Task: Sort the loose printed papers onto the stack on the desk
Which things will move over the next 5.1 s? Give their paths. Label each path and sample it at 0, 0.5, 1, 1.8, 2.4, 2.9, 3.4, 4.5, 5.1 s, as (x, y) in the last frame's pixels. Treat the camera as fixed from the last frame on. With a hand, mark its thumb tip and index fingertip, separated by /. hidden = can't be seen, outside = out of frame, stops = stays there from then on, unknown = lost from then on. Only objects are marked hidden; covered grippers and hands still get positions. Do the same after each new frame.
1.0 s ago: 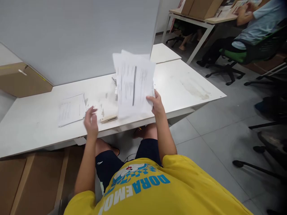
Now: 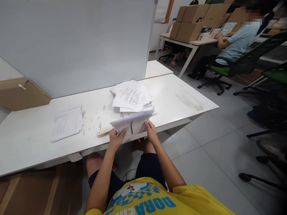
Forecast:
printed forms with dark stripe: (132, 124) (120, 138) (119, 167) (121, 174) (127, 156) (133, 136) (132, 139) (134, 141) (126, 150)
left hand: (126, 129)/(125, 125) (115, 142)/(114, 139) (95, 148)/(105, 136) (98, 157)/(111, 147) (117, 150)/(120, 144) (111, 134)/(110, 128) (111, 134)/(111, 126) (111, 132)/(112, 125) unknown
right hand: (144, 123)/(142, 124) (134, 141)/(132, 140) (128, 151)/(124, 148) (133, 159)/(128, 155) (141, 155)/(139, 153) (131, 140)/(132, 139) (131, 145)/(133, 144) (134, 145)/(135, 147) (135, 157)/(132, 147)

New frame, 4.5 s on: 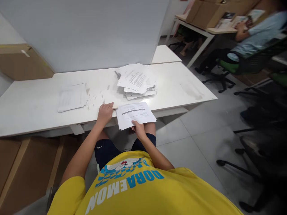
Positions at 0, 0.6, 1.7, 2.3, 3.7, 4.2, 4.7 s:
printed forms with dark stripe: (135, 115) (125, 120) hidden (77, 95) stops
printed text sheets: (135, 78) (135, 78) (135, 78) (135, 78) (113, 89) (116, 101) (134, 114)
right hand: (133, 121)/(133, 123) (133, 129)/(132, 122) (144, 116)/(141, 114) (143, 106)/(139, 105) (129, 100)/(125, 95) (123, 127)/(122, 119) (153, 113)/(149, 113)

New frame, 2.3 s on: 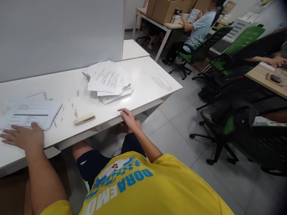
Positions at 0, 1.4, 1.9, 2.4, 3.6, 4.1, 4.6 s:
printed text sheets: (107, 79) (82, 99) (89, 113) (114, 121) (108, 140) (116, 144) (112, 146)
left hand: (38, 122)/(10, 126) (95, 131)/(79, 115) (94, 125)/(88, 118) (106, 127)/(105, 120) unknown
right hand: (121, 111)/(117, 110) (105, 108)/(99, 103) (104, 140)/(100, 132) (133, 115)/(129, 116) (124, 134)/(122, 129) (130, 137)/(128, 133) (124, 130)/(120, 129)

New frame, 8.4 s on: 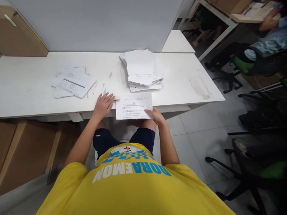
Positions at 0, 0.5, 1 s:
printed text sheets: (134, 106) (134, 106) (110, 69)
left hand: (112, 104)/(116, 97) (112, 105)/(116, 97) (104, 104)/(104, 95)
right hand: (144, 110)/(144, 108) (145, 109)/(145, 108) (123, 83)/(124, 79)

